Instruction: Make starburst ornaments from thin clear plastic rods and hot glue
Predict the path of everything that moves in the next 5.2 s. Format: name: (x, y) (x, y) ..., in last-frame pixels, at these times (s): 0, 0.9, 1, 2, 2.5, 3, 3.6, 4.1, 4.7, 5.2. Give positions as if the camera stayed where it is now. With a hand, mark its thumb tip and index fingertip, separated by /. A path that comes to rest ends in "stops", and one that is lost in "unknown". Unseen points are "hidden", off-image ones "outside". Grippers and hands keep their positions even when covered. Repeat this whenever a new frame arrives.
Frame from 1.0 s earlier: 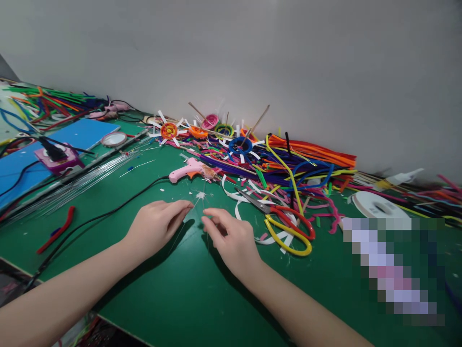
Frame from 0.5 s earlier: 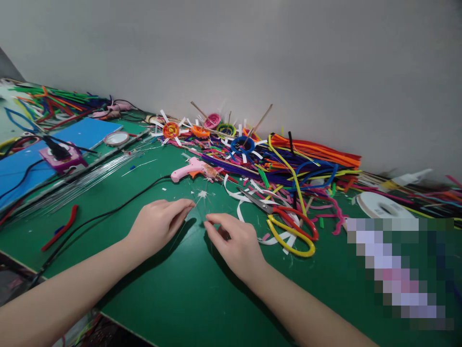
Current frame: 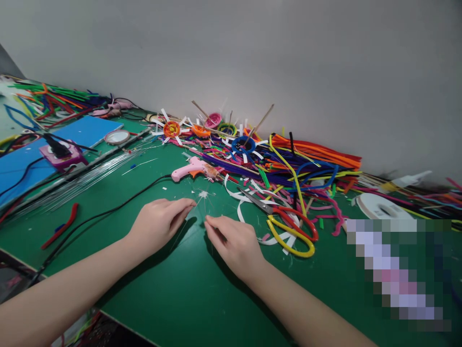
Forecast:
clear plastic rod starburst with white glue hub: (204, 195) (204, 195) (204, 195) (206, 197) (205, 195) (204, 192) (207, 192) (206, 205) (215, 204) (248, 210)
left hand: (190, 209)/(193, 207) (191, 209)/(194, 207) (191, 209)/(194, 207) (192, 213)/(195, 208) (190, 209)/(191, 196) (190, 205)/(193, 186) (186, 207)/(194, 205) (183, 203)/(186, 208) (187, 205)/(200, 202) (222, 221)/(229, 226)
right hand: (209, 225)/(204, 224) (207, 229)/(204, 231) (206, 231)/(203, 231) (214, 226)/(216, 235) (230, 212)/(226, 209) (229, 212)/(224, 209) (227, 210)/(218, 208) (232, 213)/(220, 214) (238, 208)/(230, 205) (264, 210)/(254, 203)

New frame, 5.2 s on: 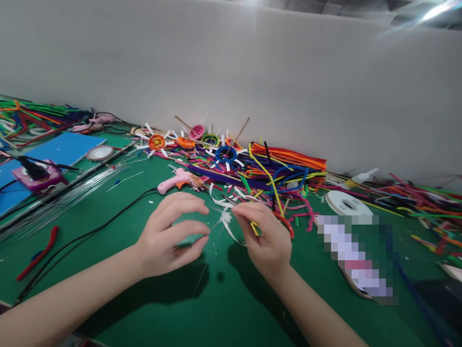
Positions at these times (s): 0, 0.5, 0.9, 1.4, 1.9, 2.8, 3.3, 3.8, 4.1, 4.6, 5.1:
clear plastic rod starburst with white glue hub: (225, 218) (229, 249) (227, 250) (223, 250) (219, 251) (219, 251) (220, 250) (216, 228) (221, 226) (217, 232) (211, 230)
left hand: (202, 230)/(208, 234) (204, 243)/(214, 246) (205, 239)/(218, 242) (201, 235)/(217, 233) (204, 236)/(215, 238) (211, 263)/(211, 242) (207, 237)/(211, 239) (200, 225)/(201, 228) (203, 231)/(207, 231) (199, 233)/(207, 230) (203, 240)/(208, 227)
right hand: (239, 216)/(229, 211) (246, 232)/(235, 228) (244, 234)/(234, 233) (242, 236)/(230, 233) (238, 240)/(226, 236) (237, 239)/(226, 235) (235, 238)/(223, 235) (230, 233)/(225, 241) (233, 230)/(223, 232) (235, 232)/(224, 232) (234, 235)/(223, 237)

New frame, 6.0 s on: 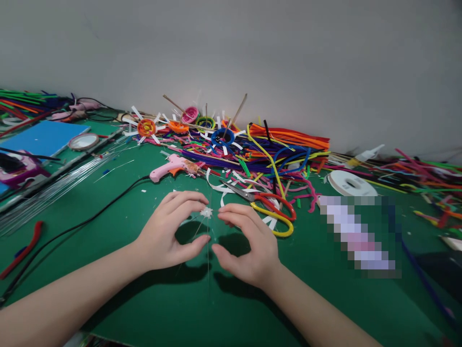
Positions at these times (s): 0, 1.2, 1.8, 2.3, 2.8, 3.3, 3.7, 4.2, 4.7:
left hand: (206, 232)/(208, 213) (203, 230)/(210, 215) (201, 234)/(210, 218) (205, 235)/(212, 218) (201, 229)/(209, 220) (206, 230)/(209, 216) (203, 230)/(208, 218) (201, 228)/(207, 214) (193, 220)/(206, 213)
right hand: (212, 242)/(218, 217) (216, 235)/(216, 215) (206, 244)/(216, 216) (211, 238)/(214, 216) (206, 244)/(215, 216) (207, 247)/(213, 215) (211, 243)/(214, 215) (223, 236)/(220, 212) (216, 236)/(222, 210)

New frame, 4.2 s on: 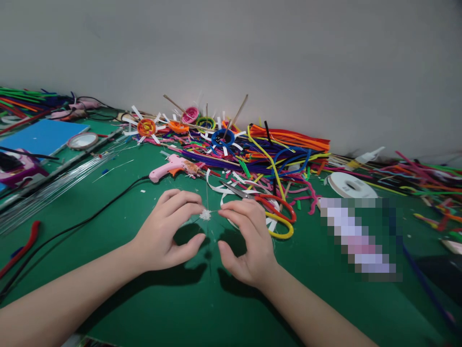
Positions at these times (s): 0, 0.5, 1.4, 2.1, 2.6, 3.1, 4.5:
left hand: (201, 230)/(206, 216) (192, 221)/(205, 214) (204, 231)/(206, 215) (201, 231)/(207, 217) (202, 235)/(204, 222) (200, 228)/(204, 219) (192, 224)/(204, 217)
right hand: (222, 238)/(220, 214) (215, 238)/(222, 211) (220, 236)/(217, 213) (221, 236)/(219, 214) (227, 227)/(221, 211) (232, 228)/(224, 211) (230, 233)/(221, 214)

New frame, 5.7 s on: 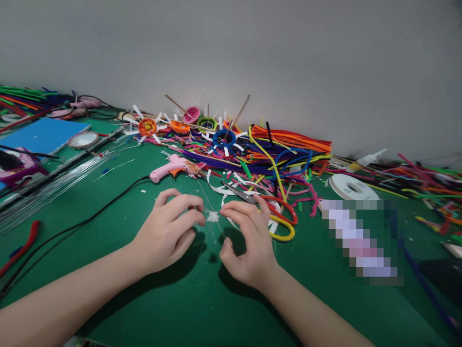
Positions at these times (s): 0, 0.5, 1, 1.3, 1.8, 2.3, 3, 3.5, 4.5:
clear plastic rod starburst with white glue hub: (213, 217) (212, 213) (215, 215) (214, 218) (215, 220) (214, 218) (213, 213) (214, 206) (213, 210)
left hand: (188, 219)/(203, 225) (185, 222)/(203, 224) (186, 222)/(205, 223) (186, 222)/(204, 219) (181, 215)/(201, 214) (179, 211)/(203, 208) (178, 213)/(200, 212) (178, 213)/(203, 197) (178, 215)/(204, 192)
right hand: (229, 237)/(220, 215) (227, 237)/(218, 213) (228, 236)/(221, 211) (228, 235)/(222, 211) (236, 227)/(224, 209) (241, 224)/(223, 207) (237, 229)/(222, 205) (237, 228)/(224, 203) (239, 232)/(225, 204)

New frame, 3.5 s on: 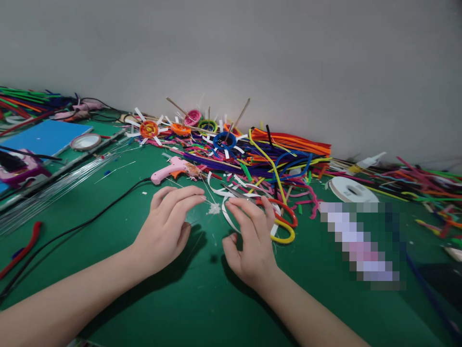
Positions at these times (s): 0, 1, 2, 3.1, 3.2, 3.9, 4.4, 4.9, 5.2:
clear plastic rod starburst with white glue hub: (214, 208) (214, 212) (213, 204) (213, 230) (212, 230) (224, 218) (218, 220) (219, 214) (210, 192)
left hand: (179, 215)/(204, 200) (179, 217)/(206, 195) (178, 215)/(207, 196) (195, 225)/(211, 206) (195, 225)/(212, 208) (200, 229)/(211, 212) (188, 215)/(208, 209) (187, 218)/(212, 205) (197, 219)/(206, 199)
right hand: (238, 230)/(225, 205) (240, 234)/(226, 206) (239, 228)/(223, 208) (218, 235)/(220, 214) (219, 234)/(220, 213) (227, 224)/(222, 208) (225, 227)/(224, 207) (226, 231)/(226, 206) (232, 220)/(234, 197)

